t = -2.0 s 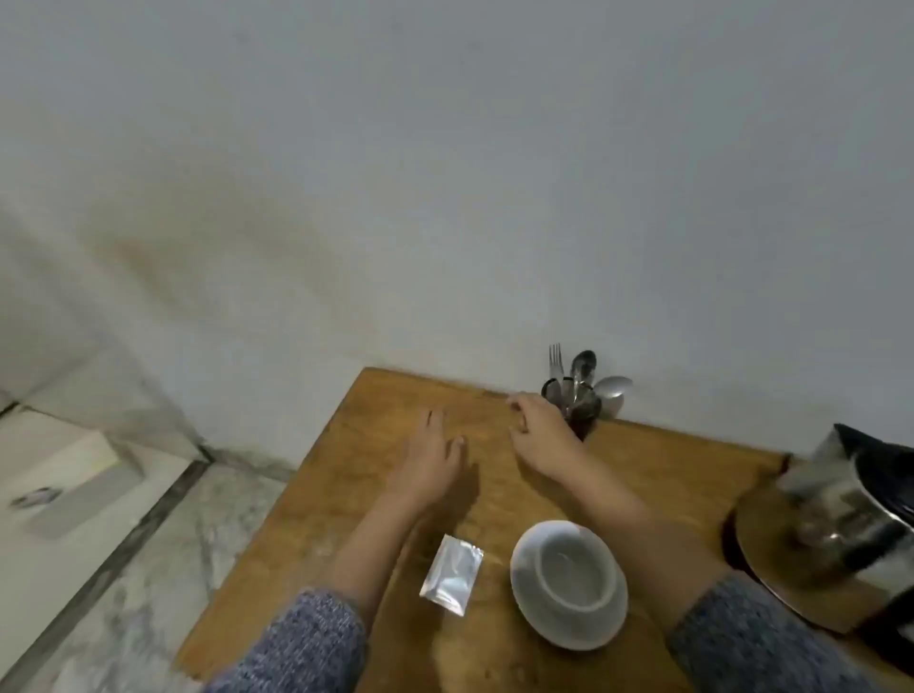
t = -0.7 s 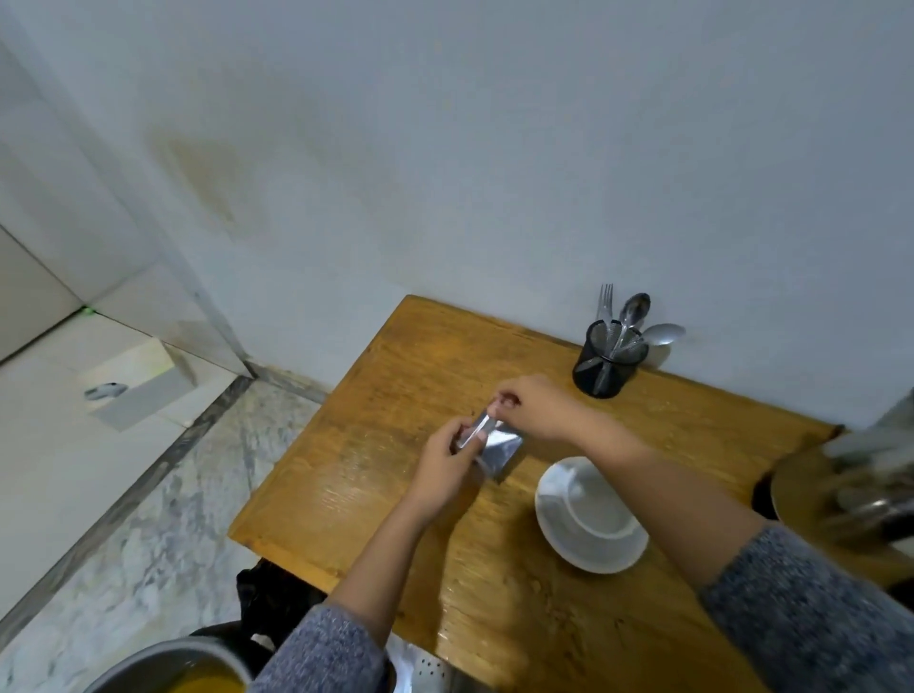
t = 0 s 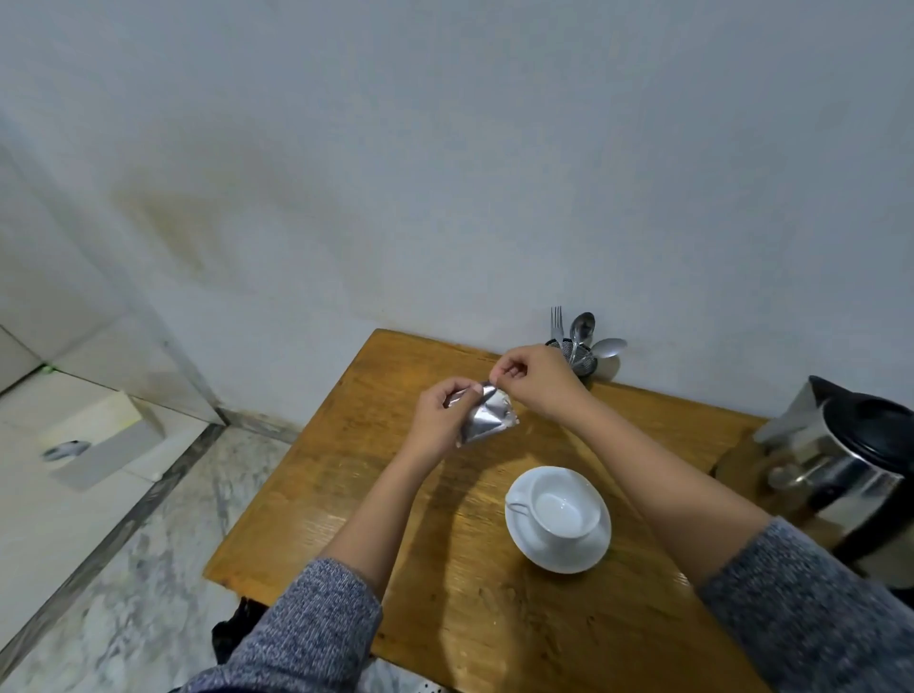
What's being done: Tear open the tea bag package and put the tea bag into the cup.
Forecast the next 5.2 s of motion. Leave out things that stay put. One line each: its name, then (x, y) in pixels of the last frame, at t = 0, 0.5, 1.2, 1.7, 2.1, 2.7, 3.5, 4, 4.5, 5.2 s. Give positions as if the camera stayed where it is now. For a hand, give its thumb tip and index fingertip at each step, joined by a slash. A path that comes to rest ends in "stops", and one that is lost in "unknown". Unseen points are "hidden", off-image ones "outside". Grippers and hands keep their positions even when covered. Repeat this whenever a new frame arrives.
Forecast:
silver foil tea packet: (487, 414) (491, 419) (444, 389) (363, 383) (327, 425) (467, 397) (596, 472) (576, 486) (570, 484) (565, 494)
narrow silver foil strip: hidden hidden hidden (419, 422) (405, 508) (414, 507) stops
left hand: (480, 388)/(485, 391) (483, 385)/(490, 389) (434, 364)/(447, 391) (342, 359)/(354, 367) (312, 402)/(326, 409) (459, 375)/(468, 376) (572, 467)/(588, 437) (562, 475)/(565, 475) (550, 481)/(552, 479) (550, 484)/(552, 481)
right hand: (502, 378)/(488, 385) (504, 386)/(492, 392) (467, 398)/(465, 407) (420, 408)/(415, 417) (427, 495)/(415, 496) (456, 424)/(468, 418) (603, 473)/(614, 463) (587, 477)/(575, 462) (577, 481)/(593, 497) (575, 483)/(583, 484)

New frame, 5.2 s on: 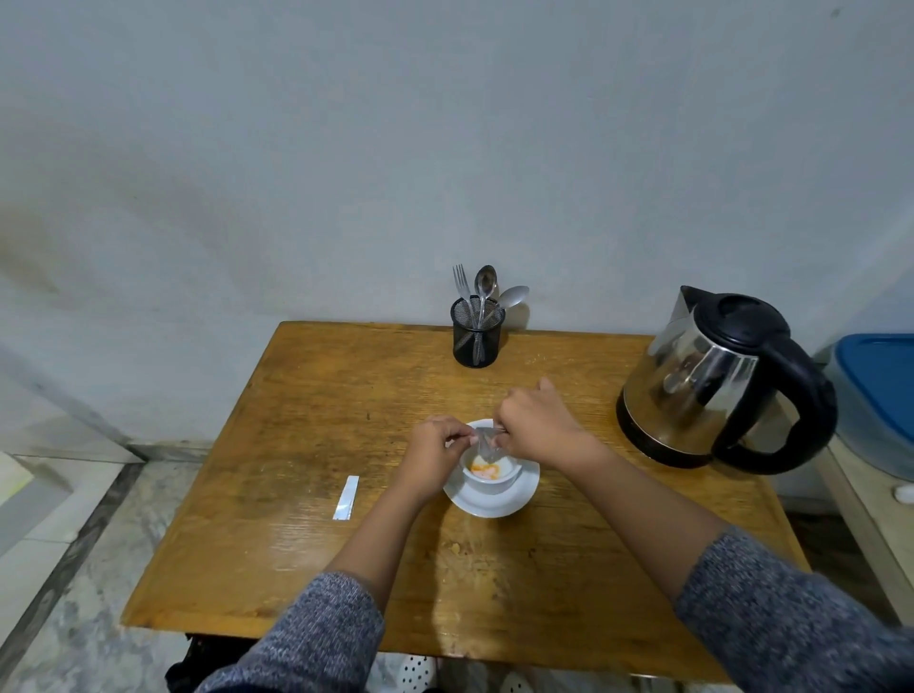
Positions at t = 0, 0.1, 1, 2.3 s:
silver foil tea packet: (486, 443) (487, 439) (453, 423) (341, 512)
left hand: (473, 437)/(476, 434) (475, 434)/(477, 432) (434, 431)/(440, 430) (318, 516)/(326, 498)
right hand: (495, 431)/(504, 430) (496, 428)/(505, 428) (466, 419)/(458, 415) (365, 494)/(357, 482)

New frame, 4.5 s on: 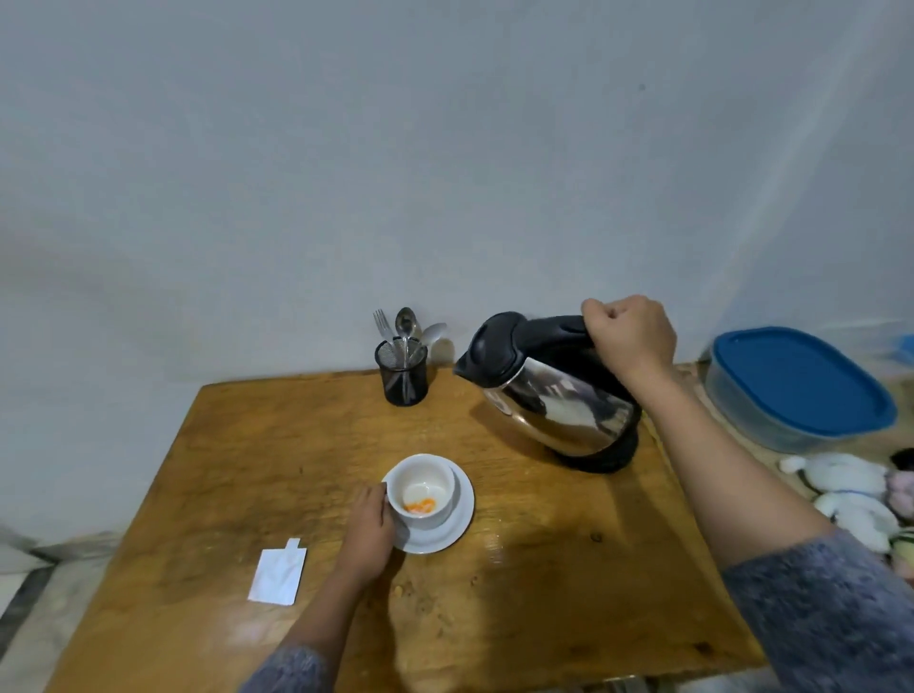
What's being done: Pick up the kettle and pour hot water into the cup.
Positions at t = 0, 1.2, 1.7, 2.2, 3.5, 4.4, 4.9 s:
steel electric kettle with black handle: (554, 389) (502, 432) (502, 429) (494, 426) (495, 421) (488, 420) (488, 417)
right hand: (594, 303)/(610, 342) (454, 363)/(477, 379) (455, 359)/(477, 375) (440, 359)/(464, 379) (439, 359)/(462, 378) (423, 360)/(447, 377) (421, 361)/(444, 377)

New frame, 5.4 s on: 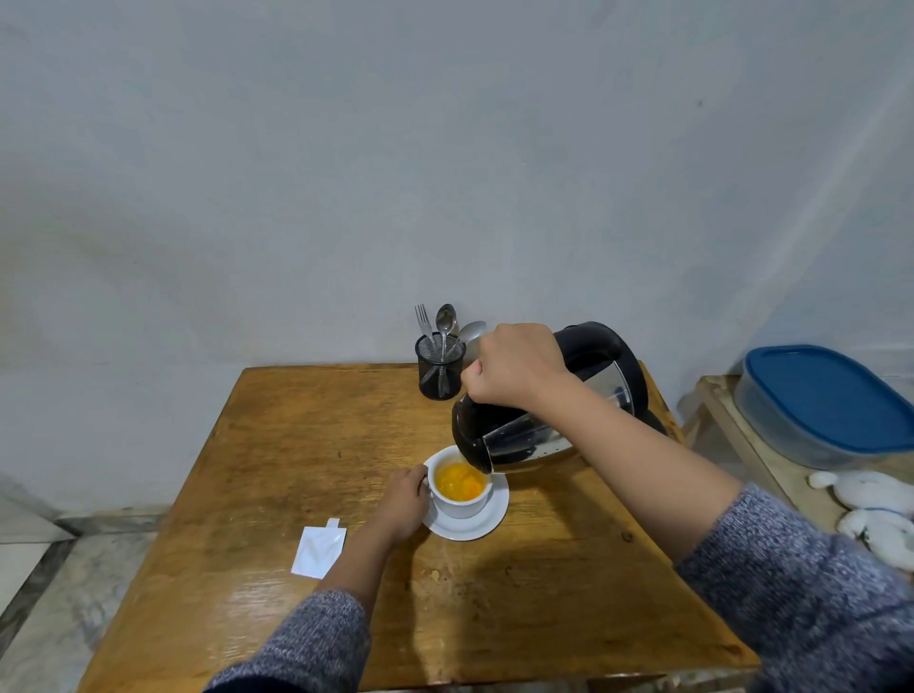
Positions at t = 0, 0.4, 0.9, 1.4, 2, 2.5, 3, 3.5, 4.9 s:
steel electric kettle with black handle: (547, 406) (553, 402) (549, 397) (558, 420) (616, 391) (656, 389) (641, 384) (643, 396) (652, 392)
right hand: (473, 357)/(500, 369) (474, 357)/(502, 368) (468, 357)/(496, 369) (530, 344)/(554, 366) (729, 367)/(706, 378) (767, 394)/(735, 405) (745, 381)/(721, 391) (753, 396)/(734, 407) (451, 347)/(445, 353)

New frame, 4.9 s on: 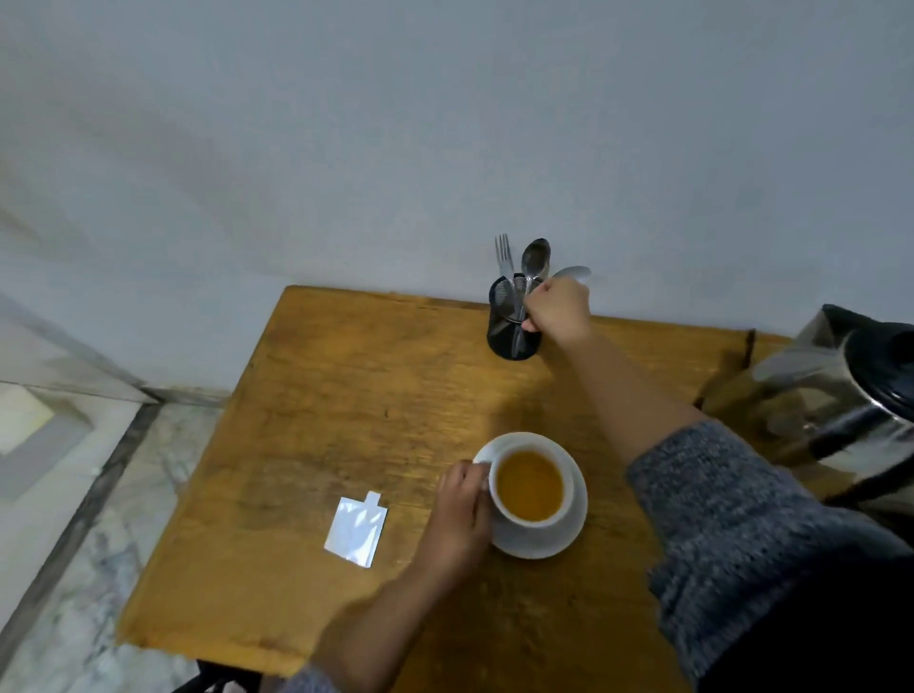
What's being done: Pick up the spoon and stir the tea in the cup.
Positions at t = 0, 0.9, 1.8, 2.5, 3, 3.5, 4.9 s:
metal spoon: (530, 279) (532, 249) (564, 474) (533, 485) (532, 482) (530, 486) (545, 495)
right hand: (536, 302)/(528, 312) (529, 281)/(529, 287) (590, 458)/(592, 458) (537, 487)/(531, 484) (533, 463)/(526, 469) (538, 480)/(539, 487) (545, 480)/(538, 483)

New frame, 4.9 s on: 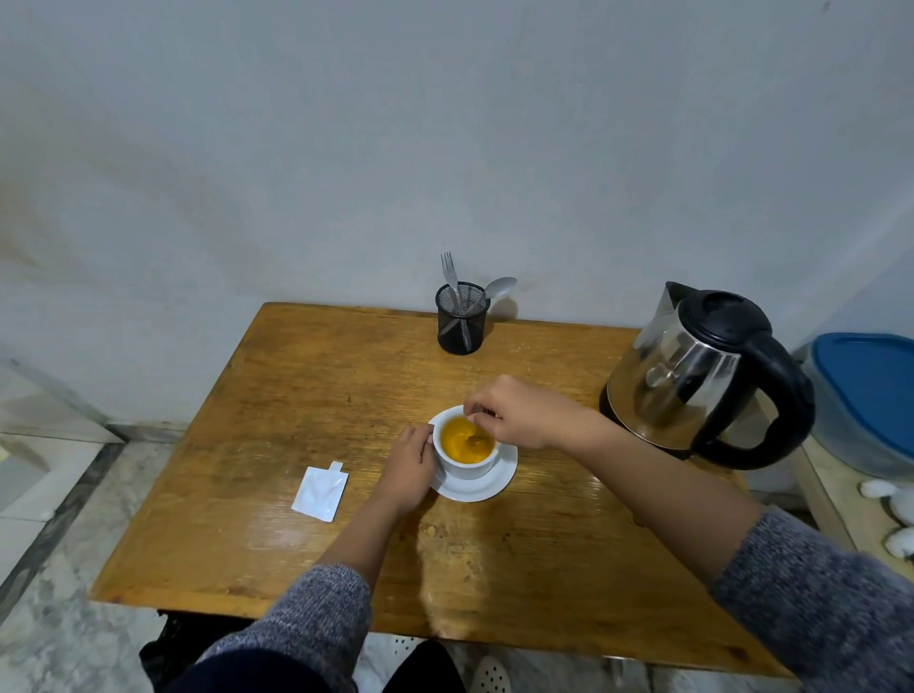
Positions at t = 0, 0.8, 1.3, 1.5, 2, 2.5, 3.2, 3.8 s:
metal spoon: (476, 433) (469, 433) (478, 429) (480, 423) (483, 416) (559, 408) (539, 447) (539, 449)
left hand: (433, 436)/(441, 429) (434, 437)/(442, 430) (436, 436)/(442, 428) (434, 436)/(442, 428) (434, 435)/(443, 427) (436, 437)/(445, 425) (436, 436)/(445, 426) (394, 474)/(395, 443)
right hand: (471, 413)/(469, 420) (467, 410)/(459, 417) (476, 403)/(473, 410) (482, 410)/(479, 414) (491, 404)/(486, 411) (611, 424)/(601, 417) (545, 485)/(546, 473) (558, 501)/(566, 466)

